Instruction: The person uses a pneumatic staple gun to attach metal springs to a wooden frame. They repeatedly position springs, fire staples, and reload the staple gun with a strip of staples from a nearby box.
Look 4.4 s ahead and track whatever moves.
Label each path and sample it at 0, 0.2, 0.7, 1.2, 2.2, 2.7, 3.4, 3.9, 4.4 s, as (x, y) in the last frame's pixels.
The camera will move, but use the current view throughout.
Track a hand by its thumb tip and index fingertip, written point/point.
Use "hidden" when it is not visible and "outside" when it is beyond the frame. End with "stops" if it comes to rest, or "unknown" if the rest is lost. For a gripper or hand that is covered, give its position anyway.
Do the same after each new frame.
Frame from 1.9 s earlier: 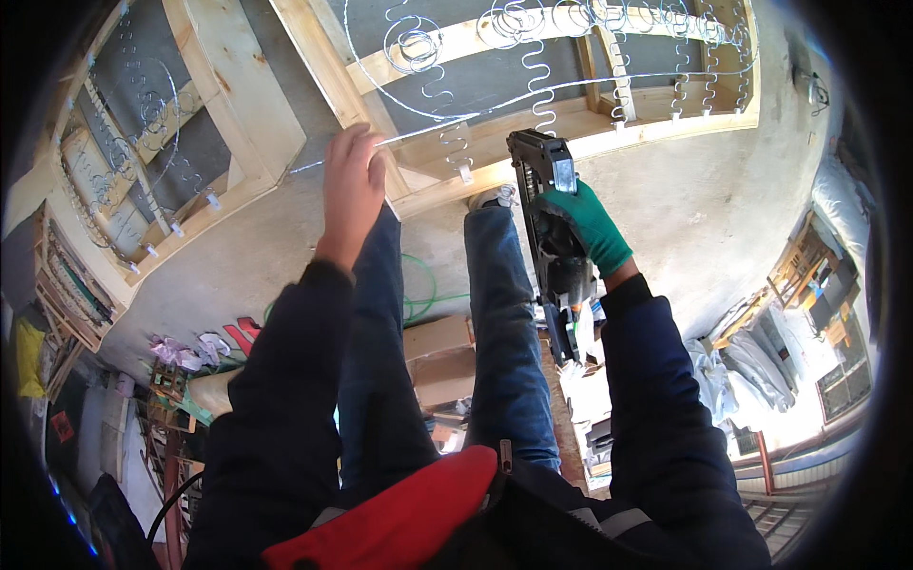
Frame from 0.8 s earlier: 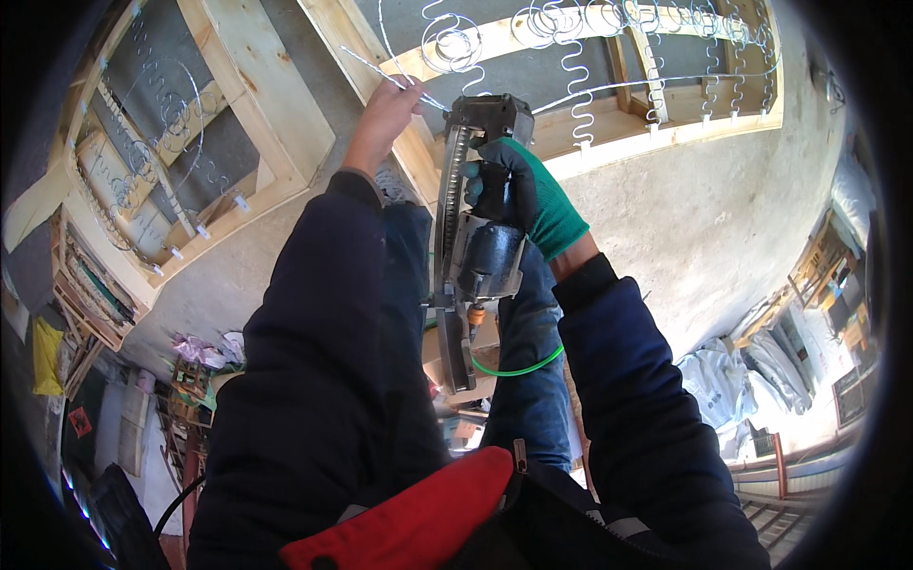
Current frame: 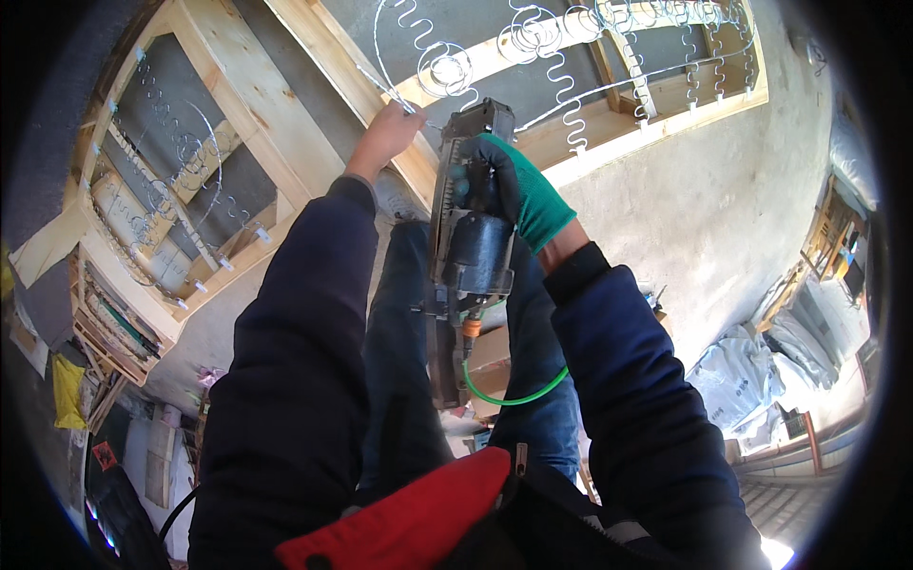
black pneumatic clip gun: (474, 235) (479, 236) (500, 240) (363, 186) (320, 147) (323, 158) (448, 229) (712, 269) (649, 482)
green air hose: (519, 399) (549, 399) (554, 398) (398, 413) (289, 392) (312, 409) (449, 444) (603, 441) (547, 499)
white border wire loop: (428, 123) (413, 118) (399, 121) (376, 83) (589, 1) stops
left hand: (423, 114)/(419, 121) (412, 114)/(415, 125) (359, 91)/(359, 94) (377, 63)/(360, 84) (249, 104)/(250, 119) (238, 264)/(249, 250) (306, 307)/(334, 315) (531, 396)/(508, 330) (557, 531)/(585, 517)
right hand: (474, 142)/(463, 148) (476, 152)/(462, 157) (499, 147)/(485, 157) (420, 101)/(398, 108) (398, 63)/(384, 62) (385, 63)/(365, 74) (492, 147)/(477, 150) (760, 250)/(751, 241) (683, 460)/(679, 455)

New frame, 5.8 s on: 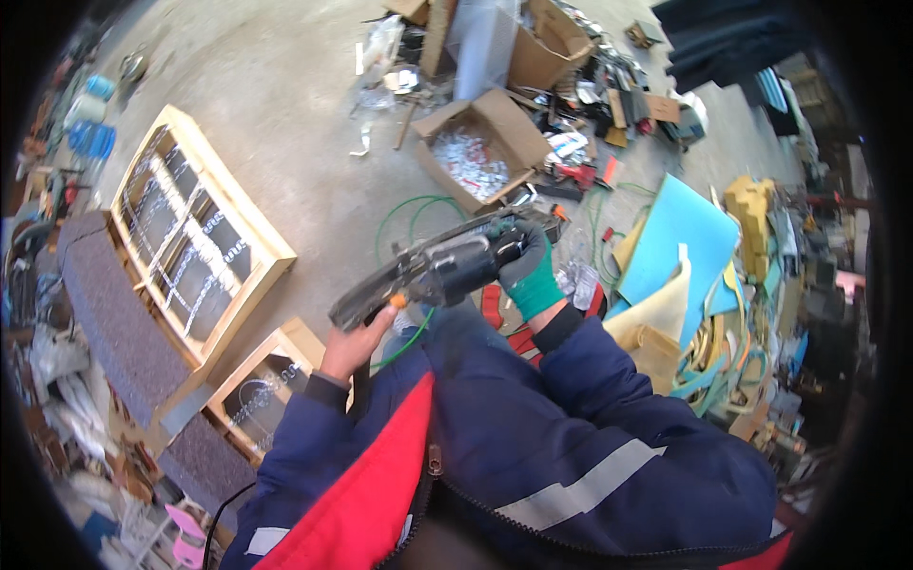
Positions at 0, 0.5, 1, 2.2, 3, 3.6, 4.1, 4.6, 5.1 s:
black pneumatic clip gun: (449, 266) (487, 347) (579, 324) (592, 257) (579, 188) (562, 151) stops
orange pneumatic staple gun: (556, 218) (556, 218) (556, 218) (556, 218) (556, 218) (556, 218) (556, 218) (555, 234) (603, 174)
green air hose: (407, 339) (430, 279) (497, 277) (499, 235) (587, 269) (580, 247) (577, 255) (556, 264) (579, 218)
left hand: (393, 311)/(385, 296) (460, 377)/(456, 357) (545, 359)/(543, 345) (390, 242)/(388, 252) (497, 285)/(501, 295) (506, 287)/(513, 296) (490, 267)/(496, 279) (449, 240)/(452, 258) (528, 203)/(521, 207)
right hand: (519, 225)/(507, 221) (546, 311)/(539, 305) (600, 305)/(596, 300) (634, 239)/(630, 243) (563, 170)/(575, 161) (547, 167)/(546, 149) (572, 189)/(576, 186) (546, 237)/(553, 240) (612, 178)/(606, 177)

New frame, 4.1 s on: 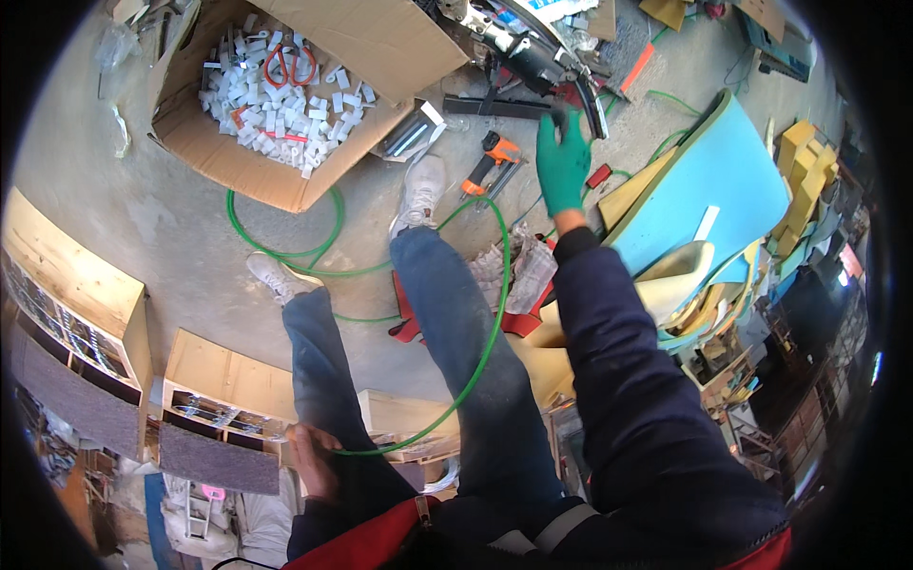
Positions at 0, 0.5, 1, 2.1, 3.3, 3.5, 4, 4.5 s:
orange pneumatic staple gun: (491, 165) (499, 161) (610, 297) hidden (229, 544) (235, 542) (228, 554) (241, 532)
green air hose: (499, 311) (460, 304) (444, 440) outside (374, 564) (373, 562) outside (385, 538)
left hand: (294, 428)/(310, 434) (219, 422)/(239, 423) (282, 481)/(283, 444) outside outside outside outside outside/(314, 566)
right hand: (535, 125)/(548, 113) (480, 170)/(497, 169) (626, 310)/(608, 296) unknown

